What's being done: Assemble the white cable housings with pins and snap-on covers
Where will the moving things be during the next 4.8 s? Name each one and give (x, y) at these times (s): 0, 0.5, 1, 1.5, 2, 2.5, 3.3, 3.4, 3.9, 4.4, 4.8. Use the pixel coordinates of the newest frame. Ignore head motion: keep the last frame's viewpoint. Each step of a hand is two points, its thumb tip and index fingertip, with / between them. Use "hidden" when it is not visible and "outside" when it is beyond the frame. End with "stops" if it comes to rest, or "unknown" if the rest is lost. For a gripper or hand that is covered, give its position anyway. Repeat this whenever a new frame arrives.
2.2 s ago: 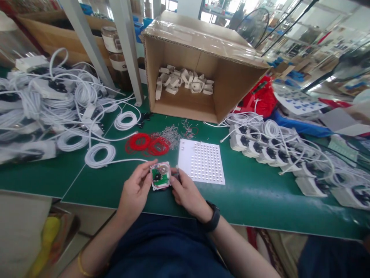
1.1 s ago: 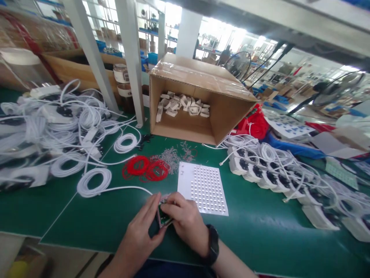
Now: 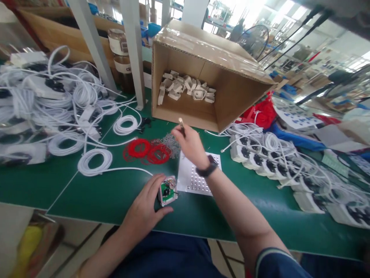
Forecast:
white housing with circuit board and coiled cable: (168, 191) (168, 192) (168, 191) (165, 193) (168, 193) (167, 192) (167, 192) (169, 195) (175, 197) stops
metal tweezers: (182, 127) hidden hidden hidden (181, 196) (186, 192) (193, 188) (195, 196) (214, 173) stops
left hand: (166, 205)/(165, 178) (171, 202)/(165, 179) (172, 203)/(166, 178) (169, 200)/(168, 180) (172, 204)/(171, 181) (170, 201)/(166, 177) (168, 204)/(166, 179) (169, 208)/(171, 181) (175, 209)/(182, 186) (177, 210)/(184, 180) (177, 210)/(183, 179)
right hand: (174, 134)/(172, 136) (172, 193)/(166, 193) (172, 194)/(168, 195) (171, 194)/(164, 189) (177, 197)/(170, 193) (175, 196)/(168, 193) (199, 187)/(194, 175) (200, 191)/(194, 180) (225, 165)/(209, 171) (209, 166)/(208, 170) (209, 167)/(208, 171)

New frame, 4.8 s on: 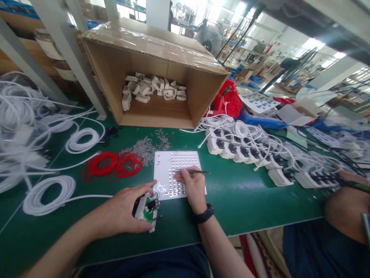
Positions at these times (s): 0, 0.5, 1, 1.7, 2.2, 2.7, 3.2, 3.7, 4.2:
white housing with circuit board and coiled cable: (147, 210) (148, 210) (148, 210) (141, 195) stops
metal tweezers: (192, 171) (192, 171) (192, 172) (175, 195) (173, 193) (171, 193) (171, 192) (176, 218) (173, 208)
left hand: (148, 226)/(157, 187) (148, 225)/(157, 185) (149, 227)/(157, 188) (149, 209)/(137, 182) stops
right hand: (182, 167)/(184, 171) (183, 167)/(184, 170) (183, 167)/(184, 171) (170, 194)/(173, 194) (163, 194)/(167, 194) (160, 195)/(164, 194) (161, 194)/(165, 194) (160, 208)/(158, 209) (157, 206)/(157, 207)

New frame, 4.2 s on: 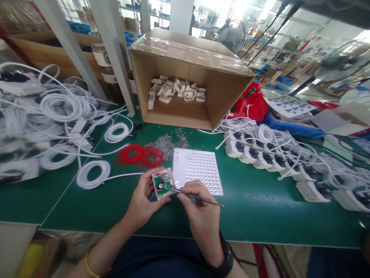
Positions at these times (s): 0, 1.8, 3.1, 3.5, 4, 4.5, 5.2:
white housing with circuit board and coiled cable: (163, 184) (172, 186) (168, 188) (157, 184) (160, 184) (161, 191) (161, 191)
white snap-on cover: (189, 94) (201, 144) (171, 187) (158, 181) (160, 181) hidden hidden
metal tweezers: (195, 197) (210, 130) hidden (178, 181) (181, 181) (197, 170) hidden
left hand: (169, 198)/(159, 172) (169, 195)/(171, 172) (174, 195)/(167, 167) (161, 196)/(150, 167) (153, 176)/(158, 167) (164, 143)/(166, 144) (167, 134)/(164, 135)
right hand: (180, 193)/(181, 194) (200, 133)/(205, 141) (174, 184)/(170, 171) (162, 189)/(161, 183) (163, 191)/(164, 178) (191, 172)/(186, 170) (176, 146)/(175, 145)

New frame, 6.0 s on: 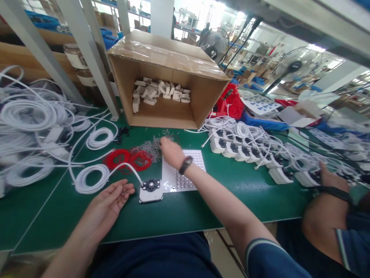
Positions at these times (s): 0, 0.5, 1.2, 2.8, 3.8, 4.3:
metal tweezers: hidden (168, 175) (166, 180) (174, 206) (167, 214) (162, 218)
left hand: (125, 189)/(126, 181) (131, 180)/(130, 176) (141, 181)/(139, 178) (126, 199)/(124, 191) (126, 201)/(125, 201) (138, 214)/(139, 214)
right hand: (164, 147)/(161, 147) (164, 178)/(160, 174) (162, 181)/(159, 182) (167, 204)/(164, 203) (167, 212)/(160, 216) (165, 213)/(156, 216)

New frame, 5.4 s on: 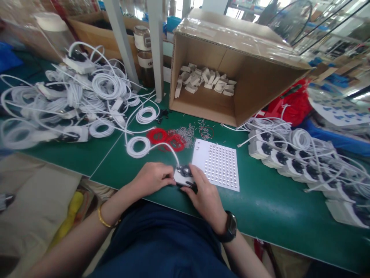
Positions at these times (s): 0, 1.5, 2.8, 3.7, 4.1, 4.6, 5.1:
white housing with circuit board and coiled cable: (184, 177) (225, 185) outside (335, 209) stops
left hand: (175, 184)/(170, 181) (151, 137)/(146, 128) outside (164, 127)/(163, 118) (154, 119)/(155, 117) (168, 146)/(169, 135) (204, 177)/(210, 167)
right hand: (186, 187)/(189, 165) (220, 193)/(225, 174) (344, 223)/(353, 219) (238, 165)/(226, 152) (227, 161)/(218, 150) (235, 153)/(229, 144) (209, 148)/(210, 147)

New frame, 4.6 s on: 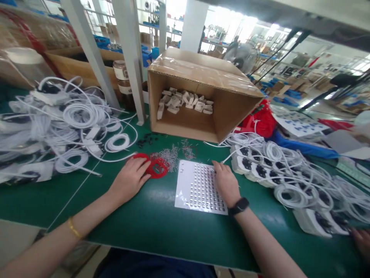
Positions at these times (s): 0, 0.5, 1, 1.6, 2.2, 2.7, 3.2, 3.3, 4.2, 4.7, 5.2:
white sheet of round metal stickers: (201, 187) (201, 187) (201, 187) (196, 199) (197, 198) (195, 198) (199, 199) (198, 201) (207, 232) (210, 236) (213, 237)
left hand: (148, 175)/(150, 162) (190, 205)/(196, 192) (184, 212)/(193, 198) (176, 228)/(187, 216) (181, 225)/(188, 207) (176, 194)/(176, 171) (179, 211)/(185, 192) (180, 207)/(185, 189) (199, 197)/(199, 177) (202, 202)/(207, 191) (204, 203)/(208, 189)
right hand: (219, 173)/(212, 163) (193, 170)/(194, 168) (207, 164)/(206, 161) (207, 184)/(206, 180) (210, 187)/(212, 174) (208, 189)/(208, 174) (216, 183)/(216, 190) (211, 189)/(209, 193) (215, 223)/(209, 210) (219, 230)/(212, 214) (224, 225)/(216, 210)

